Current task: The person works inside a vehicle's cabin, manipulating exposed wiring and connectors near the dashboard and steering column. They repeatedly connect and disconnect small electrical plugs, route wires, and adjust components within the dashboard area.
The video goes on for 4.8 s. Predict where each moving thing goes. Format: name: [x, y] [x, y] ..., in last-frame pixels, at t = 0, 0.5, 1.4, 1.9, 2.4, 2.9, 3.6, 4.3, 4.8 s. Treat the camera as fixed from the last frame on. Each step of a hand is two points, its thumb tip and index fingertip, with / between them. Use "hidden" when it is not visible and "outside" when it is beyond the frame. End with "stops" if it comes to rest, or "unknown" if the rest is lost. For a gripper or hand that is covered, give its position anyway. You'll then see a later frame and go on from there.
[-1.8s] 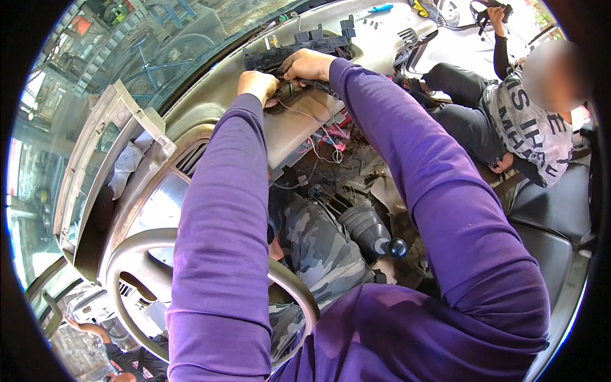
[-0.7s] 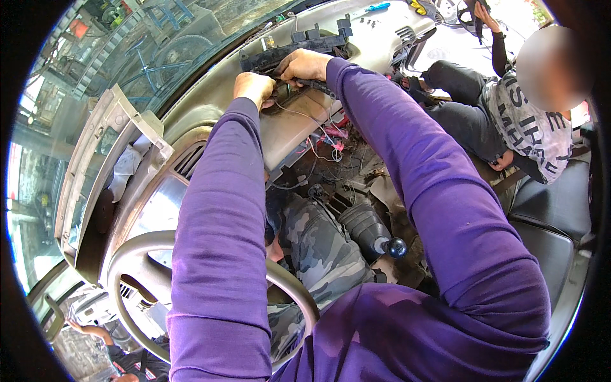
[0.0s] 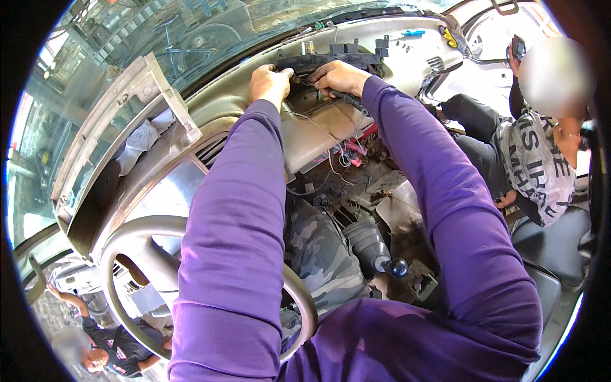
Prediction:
black taped wiring harness with connectors: [336, 93] [337, 96] [339, 90] [344, 89] [350, 90] [338, 88] [342, 88] [342, 91] [339, 94]
thin white test lamp wire: [315, 122] [321, 121] [326, 119] [329, 120] [334, 120] [321, 126] [330, 125] [327, 129] [327, 130]
left hand: [291, 70]/[273, 69] [292, 71]/[273, 74] [296, 71]/[279, 76] [298, 72]/[281, 77] [282, 64]/[284, 66] [296, 87]/[296, 89] [297, 94]/[299, 93] [297, 92]/[293, 92] [296, 93]/[291, 90]

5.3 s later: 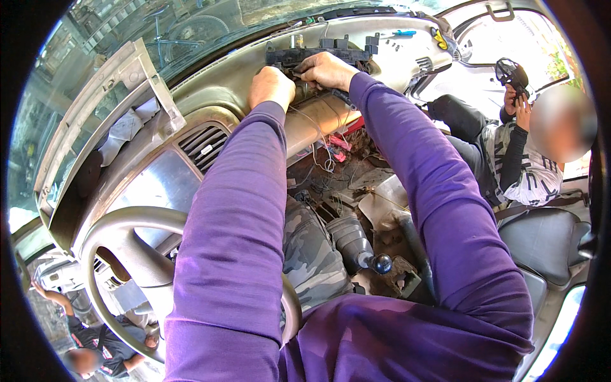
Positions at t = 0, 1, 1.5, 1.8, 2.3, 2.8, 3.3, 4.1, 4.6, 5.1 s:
black taped wiring harness with connectors: [327, 88] [325, 88] [326, 88] [326, 88] [324, 88] [325, 87] [324, 86] [320, 86] [311, 92] [318, 91]
thin white test lamp wire: [311, 123] [311, 123] [313, 124] [312, 123] [311, 124] [311, 123] [305, 106] [302, 120] [303, 124] [311, 123]
left hand: [281, 84]/[276, 82] [282, 85]/[275, 83] [282, 86]/[275, 83] [281, 84]/[274, 83] [282, 84]/[274, 84] [281, 85]/[276, 84] [269, 62]/[259, 77] [284, 67]/[269, 54] [282, 73]/[269, 57] [284, 69]/[269, 50]

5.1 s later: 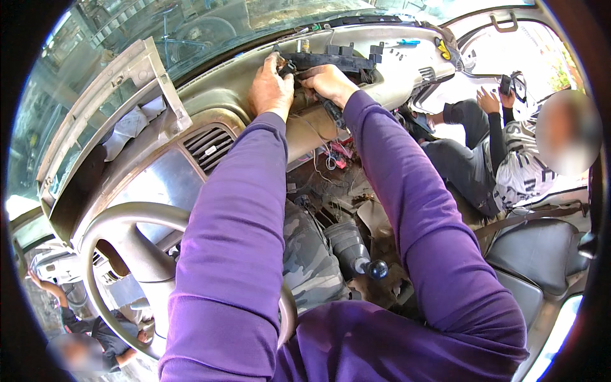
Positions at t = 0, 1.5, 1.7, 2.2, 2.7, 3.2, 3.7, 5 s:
left hand: [289, 75]/[274, 55] [286, 93]/[284, 93] [286, 93]/[284, 93] [287, 90]/[284, 90] [290, 90]/[285, 89] [291, 89]/[285, 90] [282, 77]/[276, 77] [289, 69]/[285, 71]

